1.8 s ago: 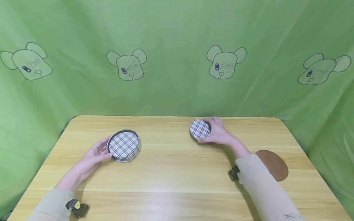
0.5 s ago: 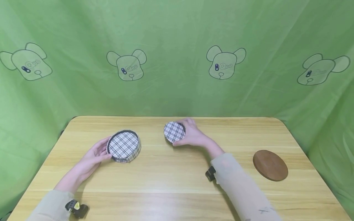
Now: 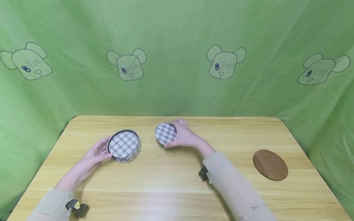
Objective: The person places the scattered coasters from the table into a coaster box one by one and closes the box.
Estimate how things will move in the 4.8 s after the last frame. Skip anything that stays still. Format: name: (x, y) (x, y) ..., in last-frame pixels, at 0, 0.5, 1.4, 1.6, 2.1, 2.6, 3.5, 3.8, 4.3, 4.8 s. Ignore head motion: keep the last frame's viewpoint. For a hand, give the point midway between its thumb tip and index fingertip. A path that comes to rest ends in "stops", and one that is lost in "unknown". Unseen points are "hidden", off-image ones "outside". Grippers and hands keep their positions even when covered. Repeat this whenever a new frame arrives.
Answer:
round plaid coaster: (166, 134) (155, 136) (132, 139) (128, 140) (121, 142) (120, 144) (120, 144) (121, 144) stops
right hand: (176, 134) (166, 135) (143, 138) (140, 139) (133, 141) (131, 142) (131, 143) (132, 142) (133, 141) (138, 139)

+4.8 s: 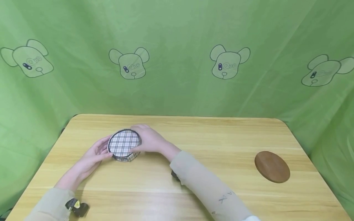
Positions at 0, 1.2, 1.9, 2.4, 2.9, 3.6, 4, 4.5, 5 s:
right hand: (139, 138) (173, 133) (191, 136) (205, 136) (224, 139) (246, 146) (256, 150) (269, 153) (276, 156)

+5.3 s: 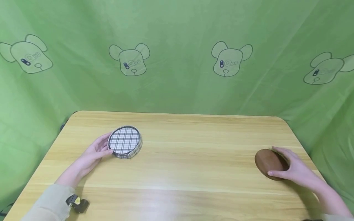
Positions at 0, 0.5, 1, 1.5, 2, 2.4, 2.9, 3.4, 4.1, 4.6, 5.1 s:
round brown lid: (272, 165) (271, 165) (271, 165) (270, 163) (265, 156) (260, 151) (252, 146) (243, 142) (233, 138) (227, 135) (219, 136)
right hand: (277, 158) (277, 162) (277, 163) (275, 161) (271, 154) (264, 149) (256, 145) (248, 140) (238, 136) (232, 134) (224, 135)

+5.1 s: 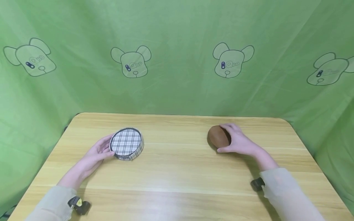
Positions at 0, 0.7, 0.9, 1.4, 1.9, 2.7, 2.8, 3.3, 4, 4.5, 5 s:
round brown lid: (220, 138) (203, 137) (197, 138) (183, 140) (169, 140) (152, 141) (149, 140) (140, 142) (127, 143) (123, 142) (121, 142)
right hand: (226, 137) (210, 136) (205, 136) (191, 139) (178, 140) (161, 140) (158, 140) (149, 141) (137, 141) (133, 141) (132, 141)

